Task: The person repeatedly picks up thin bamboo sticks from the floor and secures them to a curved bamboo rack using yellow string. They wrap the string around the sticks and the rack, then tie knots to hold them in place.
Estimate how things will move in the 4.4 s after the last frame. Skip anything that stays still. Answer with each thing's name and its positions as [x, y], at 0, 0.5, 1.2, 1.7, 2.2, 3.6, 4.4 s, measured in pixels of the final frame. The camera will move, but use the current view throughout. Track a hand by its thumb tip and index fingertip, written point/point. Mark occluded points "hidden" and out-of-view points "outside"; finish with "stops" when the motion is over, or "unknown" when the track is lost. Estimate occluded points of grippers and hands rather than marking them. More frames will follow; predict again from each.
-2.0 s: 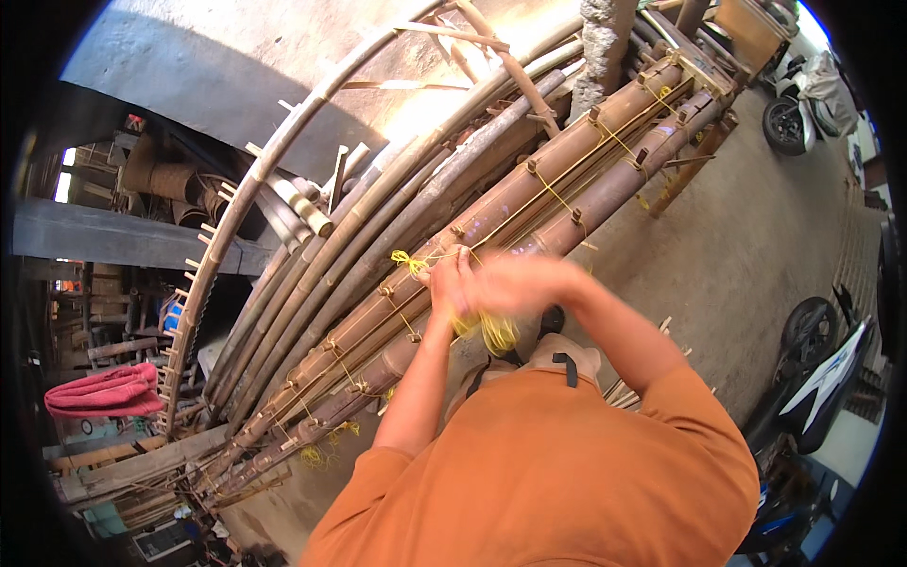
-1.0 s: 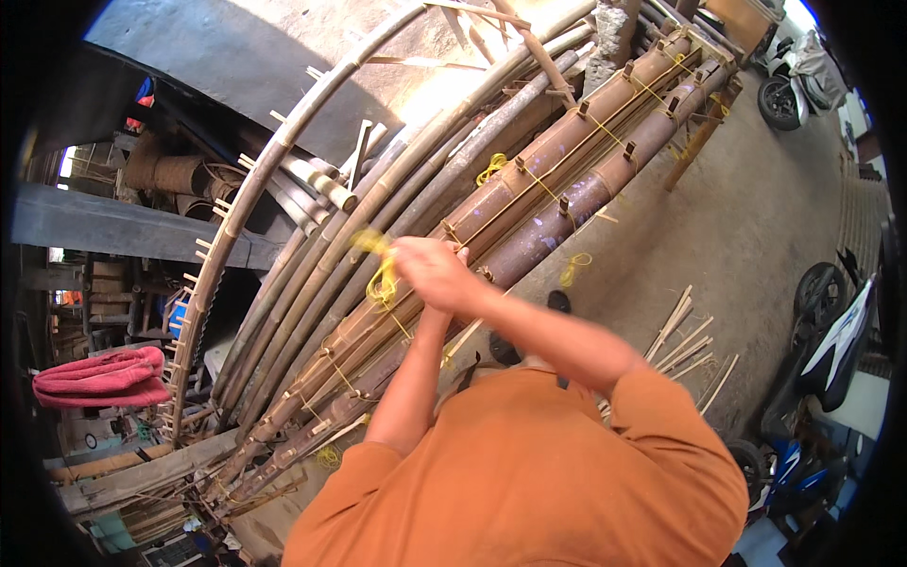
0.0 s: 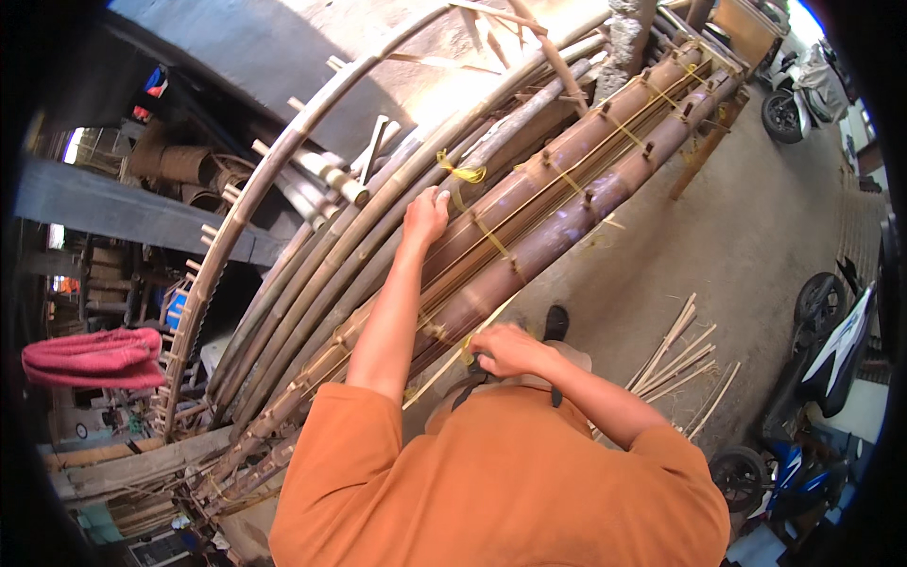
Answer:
yellow string: [388, 323] [360, 332] [420, 314] [416, 299] [425, 299] stops
yellow string: hidden [352, 367] [352, 367] [329, 370] [308, 373] [368, 340] [368, 340]
yellow string: hidden hidden hidden hidden hidden [257, 408] [321, 387]
left hand: [439, 195]/[438, 196] [421, 305]/[411, 295] [408, 288]/[415, 290] [366, 259]/[366, 254] [365, 347]/[365, 338] [330, 387]/[329, 376] [285, 330]/[295, 328]
right hand: [484, 358]/[478, 349] [357, 335]/[360, 340] [434, 378]/[453, 379] [410, 400]/[410, 391] [302, 348]/[316, 345] [259, 415]/[269, 411] [345, 449]/[360, 448]

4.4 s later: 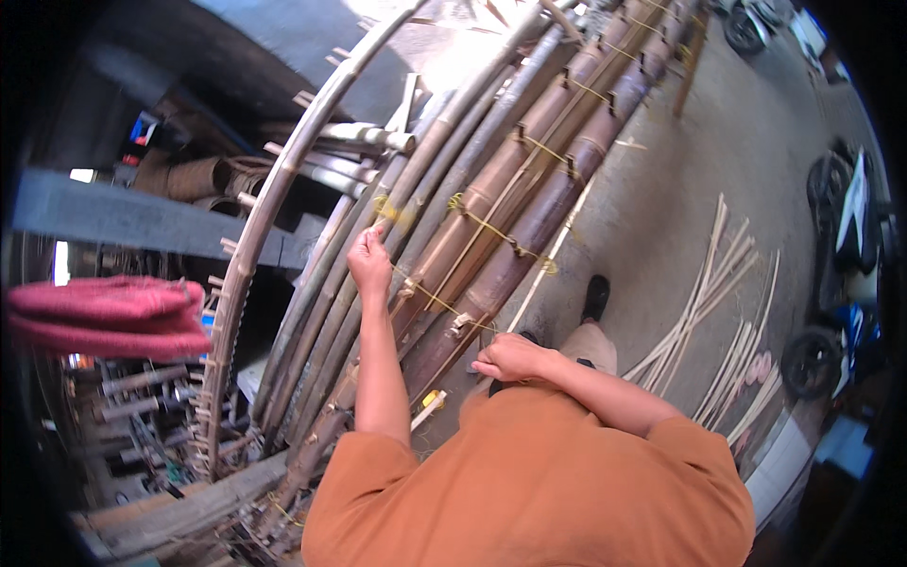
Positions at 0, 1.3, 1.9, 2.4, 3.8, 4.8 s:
thin bamboo strip: hidden [678, 329] [751, 133] [582, 77] [645, 10] [647, 13]
yellow string: [649, 9] [649, 9] [649, 9] [649, 9] [649, 9] outside
left hand: [377, 240]/[387, 240] [633, 293]/[621, 296] [720, 193]/[712, 183] [540, 133]/[531, 150] [656, 2]/[652, 4] outside/[656, 3]
right hand: [476, 370]/[491, 368] [678, 341]/[678, 341] [759, 137]/[755, 131] [625, 113]/[613, 122] [692, 32]/[689, 37] outside

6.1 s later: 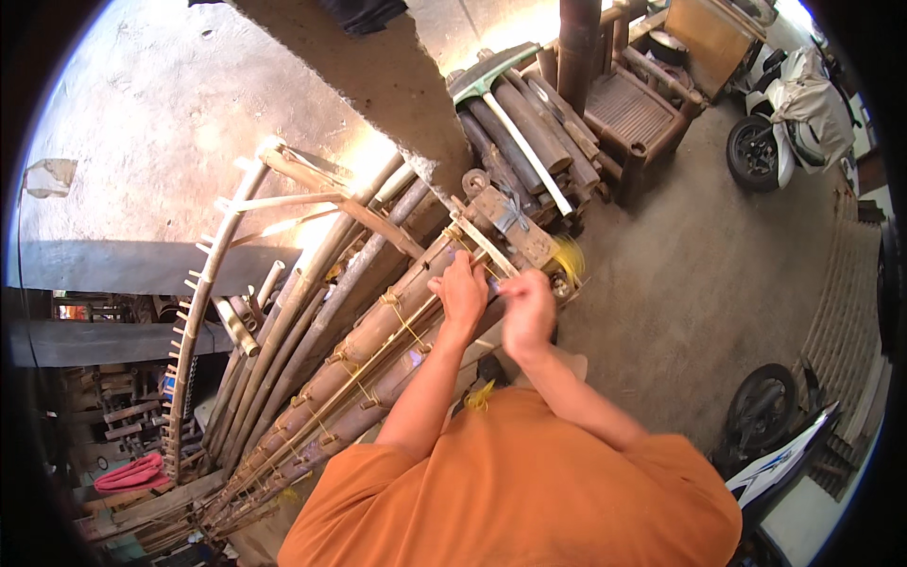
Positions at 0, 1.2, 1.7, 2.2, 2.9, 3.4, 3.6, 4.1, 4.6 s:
yellow string: [510, 276] [467, 250] [467, 250] [467, 250] [467, 250] [467, 250] [467, 250] hidden hidden
yellow string: [357, 383] hidden [290, 402] [350, 390] [342, 393] stops
yellow string: hidden hidden hidden hidden [319, 433] [249, 417] [308, 438] [313, 416] [277, 450]
yellow string: hidden hidden hidden hidden [280, 453] [280, 453] [280, 453] [280, 453] [259, 444]
left hand: [480, 268]/[469, 261] [378, 248]/[369, 236] [361, 370]/[357, 362] [354, 364]/[360, 363] [324, 412]/[324, 401] [319, 403]/[324, 399] [315, 405]/[321, 401] [282, 381]/[284, 372] [298, 428]/[302, 420]
right hand: [514, 278]/[505, 273] [419, 416]/[417, 394] [302, 405]/[310, 403] [374, 437]/[394, 438] [360, 429]/[352, 432] [276, 429]/[292, 436] [335, 463]/[354, 465] [329, 483]/[325, 470] [264, 410]/[277, 399]

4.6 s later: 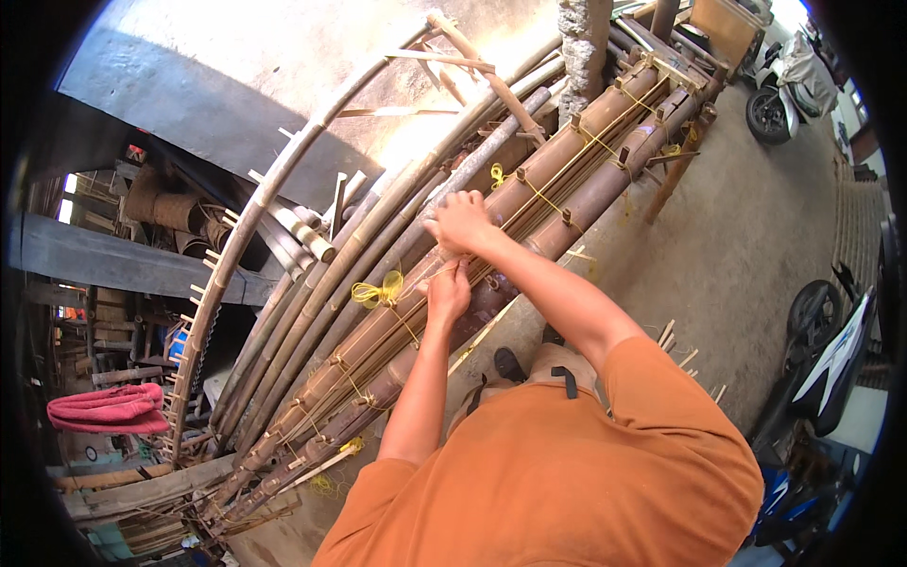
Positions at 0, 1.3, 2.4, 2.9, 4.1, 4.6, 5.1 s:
yellow string: [404, 283] [335, 321] [411, 318] stops
yellow string: [350, 380] [350, 380] [356, 380] [303, 369] [338, 393] stops
yellow string: hidden hidden hidden [317, 415] [298, 411] [321, 437] [319, 419]
left hand: [465, 262]/[463, 261] [399, 322]/[398, 308] [327, 334]/[325, 326] [354, 369]/[362, 363] [326, 414]/[318, 404] [314, 411]/[319, 408] [287, 360]/[291, 359]
right hand: [423, 227]/[437, 222] [319, 325]/[325, 333] [417, 400]/[395, 413] [321, 346]/[337, 324] [294, 438]/[292, 445] [317, 468]/[340, 470] [327, 463]/[333, 466]

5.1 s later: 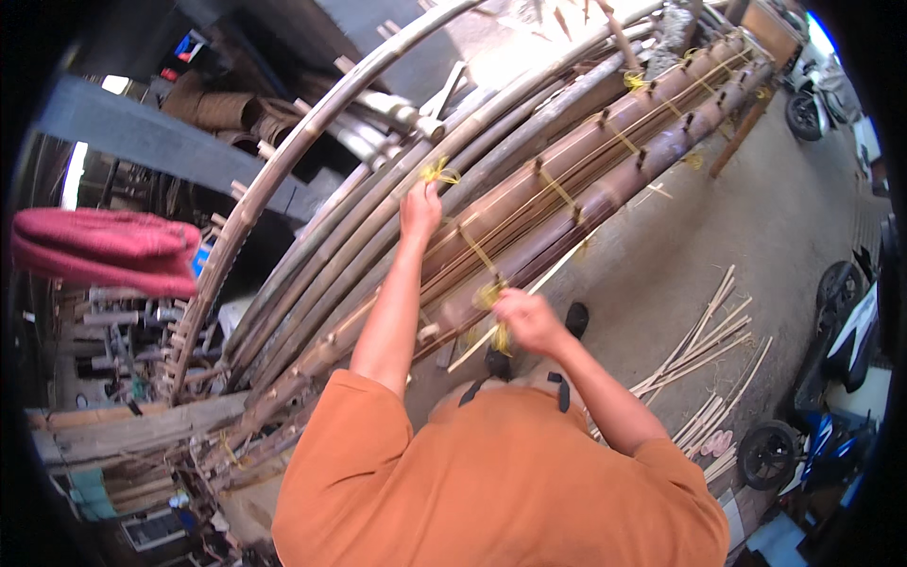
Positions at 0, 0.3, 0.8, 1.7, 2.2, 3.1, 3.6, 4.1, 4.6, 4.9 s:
thin bamboo strip: hidden hidden hidden hidden hidden [655, 380] [758, 382] [799, 205] [631, 125] [643, 112]
yellow string: [413, 307] [413, 307] [409, 309] [407, 324] [483, 326] hidden hidden hidden hidden hidden
left hand: [434, 184]/[432, 188] [397, 307]/[387, 314] [409, 300]/[405, 289] [406, 283]/[415, 286] [378, 227]/[368, 231] [586, 354]/[573, 351] [622, 349]/[611, 347] [740, 251]/[732, 247] [552, 170]/[532, 187] [572, 137]/[553, 150]
right hand: [500, 308]/[498, 320] [551, 304]/[532, 308] [467, 329]/[449, 332] [421, 372]/[441, 374] [602, 327]/[587, 337] [645, 389]/[644, 392] [748, 389]/[750, 388] [821, 201]/[818, 184] [679, 153]/[665, 160] [752, 180]/[747, 181]

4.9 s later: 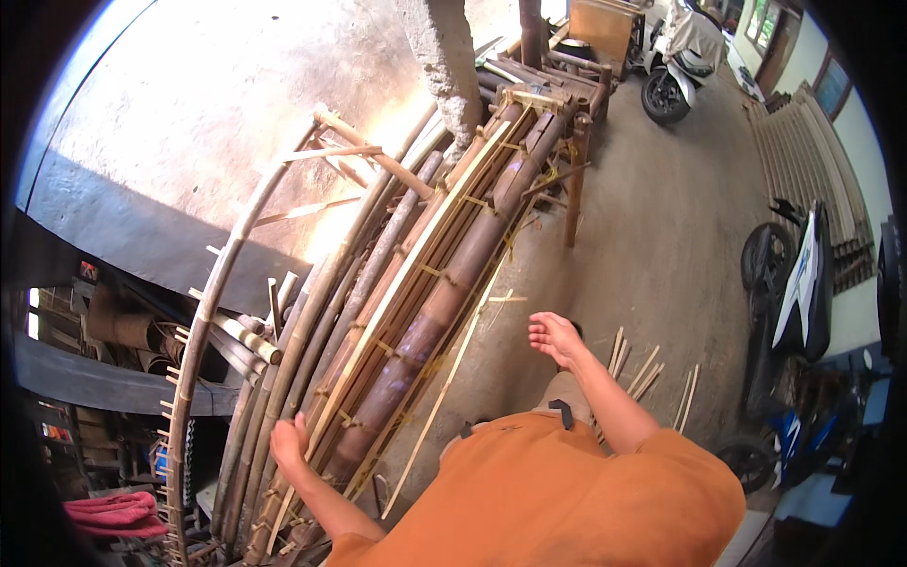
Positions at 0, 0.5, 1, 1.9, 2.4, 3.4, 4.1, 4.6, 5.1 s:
thin bamboo strip: [380, 319] [436, 236] [452, 202] [462, 192] [460, 187] [499, 136] stops
yellow string: hidden hidden hidden [530, 99] [530, 99] [530, 99] [525, 98] [536, 102] [528, 120]
left hand: [300, 416]/[296, 427] [466, 201]/[461, 201] [488, 165]/[482, 165] [486, 183]/[470, 173] [483, 176]/[479, 178] [469, 123]/[474, 130] [522, 134]/[515, 133] [519, 120]/[516, 127] [444, 121]/[448, 121]
right hand: [540, 317]/[533, 320] [589, 228]/[584, 235] [556, 202]/[552, 209] [544, 189]/[542, 197] [533, 175]/[527, 181] [536, 186]/[549, 192] [542, 100]/[540, 106] [563, 118]/[574, 126] [613, 128]/[604, 129]

